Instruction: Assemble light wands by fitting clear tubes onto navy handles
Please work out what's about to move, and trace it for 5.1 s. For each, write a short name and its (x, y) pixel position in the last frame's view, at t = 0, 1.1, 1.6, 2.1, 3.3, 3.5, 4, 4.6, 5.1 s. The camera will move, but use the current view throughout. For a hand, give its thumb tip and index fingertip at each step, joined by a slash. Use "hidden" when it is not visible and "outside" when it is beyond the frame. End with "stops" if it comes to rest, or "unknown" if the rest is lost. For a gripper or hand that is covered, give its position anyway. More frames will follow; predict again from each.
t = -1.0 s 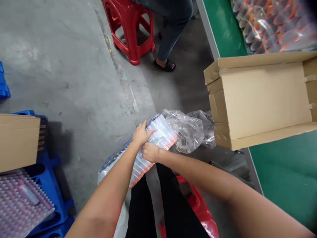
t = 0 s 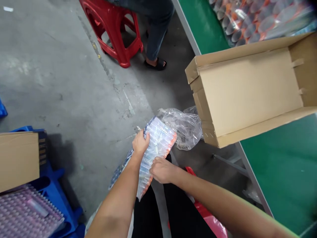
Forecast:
clear plastic bag of orange-capped tubes: (148, 155) (159, 153) (149, 155) (150, 156) (148, 154) (149, 155) (153, 151) (159, 149) (160, 149)
left hand: (149, 134)/(145, 130) (159, 119)/(155, 116) (131, 163)/(126, 159) (133, 162)/(127, 160) (139, 158)/(134, 154) (140, 157)/(135, 154) (138, 156)/(134, 154) (140, 157)/(137, 154) (143, 163)/(143, 153)
right hand: (154, 174)/(155, 174) (162, 185)/(159, 185) (141, 186)/(143, 180) (149, 193)/(149, 190) (138, 184)/(139, 177) (138, 186)/(141, 181) (141, 191)/(143, 184) (155, 193)/(154, 188) (157, 185)/(156, 179)

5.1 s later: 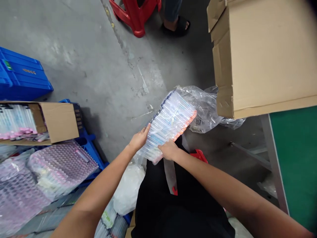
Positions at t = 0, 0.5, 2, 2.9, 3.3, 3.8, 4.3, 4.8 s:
clear plastic bag of orange-capped tubes: (167, 126) (165, 127) (166, 128) (161, 128) (160, 129) (156, 133) (158, 137) (153, 135)
left hand: (150, 136)/(151, 128) (148, 130)/(147, 127) (165, 115)/(160, 104) (160, 121)/(153, 113) (164, 121)/(156, 114) (167, 127)/(160, 120) (174, 133)/(168, 125) (170, 127)/(164, 121)
right hand: (161, 156)/(160, 151) (171, 157)/(165, 153) (175, 125)/(170, 127) (161, 119)/(163, 116) (172, 121)/(173, 124) (163, 120)/(167, 122) (171, 129)/(174, 132) (169, 127)/(174, 132)

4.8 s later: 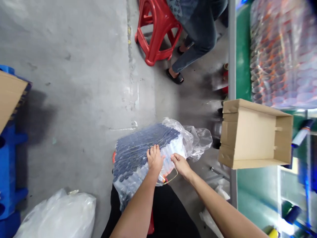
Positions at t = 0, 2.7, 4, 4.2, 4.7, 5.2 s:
clear plastic bag of orange-capped tubes: (148, 159) (161, 166) (165, 170) (165, 170) (164, 167) (165, 167)
yellow utility knife: (273, 233) (225, 208) (182, 170) (178, 170) (178, 153) (196, 174)
left hand: (164, 154)/(159, 146) (174, 150)/(170, 145) (178, 146)/(182, 137) (184, 141)/(184, 136) (177, 145)/(175, 141) (181, 142)/(179, 138)
right hand: (171, 155)/(173, 162) (217, 198)/(208, 199) (180, 162)/(176, 166) (178, 163)/(173, 166) (177, 151)/(173, 150) (195, 166)/(187, 167)

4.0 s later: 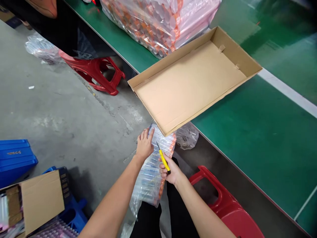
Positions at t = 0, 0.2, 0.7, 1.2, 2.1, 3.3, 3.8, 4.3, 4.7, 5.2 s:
yellow utility knife: (164, 160) (160, 162) (161, 147) (171, 156) (184, 171) (162, 173) (181, 193) (156, 163) (157, 184) (144, 190)
left hand: (153, 141)/(152, 133) (156, 134)/(154, 130) (153, 141)/(151, 139) (153, 137)/(151, 135) (168, 173)/(167, 176) (150, 145)/(150, 145) unknown
right hand: (162, 154)/(159, 160) (158, 157)/(156, 162) (158, 146)/(157, 147) (168, 150)/(167, 155) (186, 174)/(186, 177) (161, 162)/(162, 173) (183, 178)/(180, 184) (163, 162)/(159, 160) (162, 180)/(165, 178) (146, 189)/(147, 182)

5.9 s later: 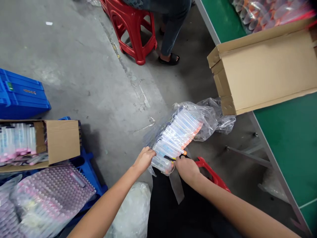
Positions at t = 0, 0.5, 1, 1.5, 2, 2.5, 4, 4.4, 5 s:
clear plastic bag of orange-capped tubes: (173, 139) (172, 141) (173, 141) (173, 139) (174, 138) (176, 137) (171, 138) (170, 143) (167, 142)
yellow utility knife: (176, 160) (169, 177) (168, 174) (180, 145) (190, 140) (183, 133) outside (315, 103) (315, 103)
left hand: (158, 159)/(156, 157) (151, 150)/(150, 146) (152, 144)/(151, 140) (170, 137)/(168, 133) (168, 136)/(166, 135) (168, 139)/(167, 137) (165, 150)/(164, 151) (165, 177)/(166, 176) (174, 170)/(173, 166)
right hand: (177, 164)/(177, 165) (164, 185)/(167, 173) (171, 176)/(168, 171) (186, 147)/(180, 140) (192, 140)/(192, 135) (186, 134)/(189, 132) outside (186, 154)/(187, 151) (182, 152)/(181, 148)

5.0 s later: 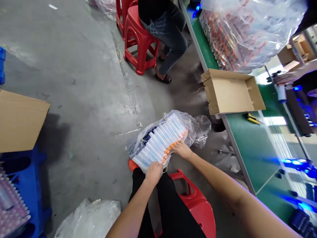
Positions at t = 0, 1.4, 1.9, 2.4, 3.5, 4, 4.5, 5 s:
clear plastic bag of orange-capped tubes: (158, 141) (172, 139) (172, 139) (172, 139) (172, 139) (172, 139) (172, 139) hidden
bunch of clear orange-capped tubes: hidden (163, 148) (165, 144) (165, 147) (177, 145) (199, 154) outside outside
left hand: (164, 170)/(162, 167) (159, 156)/(157, 157) unknown
right hand: (173, 151)/(172, 147) (173, 139)/(172, 135) (168, 134)/(174, 122) (172, 143)/(168, 131) (183, 139)/(173, 132) (216, 153)/(197, 134) outside outside

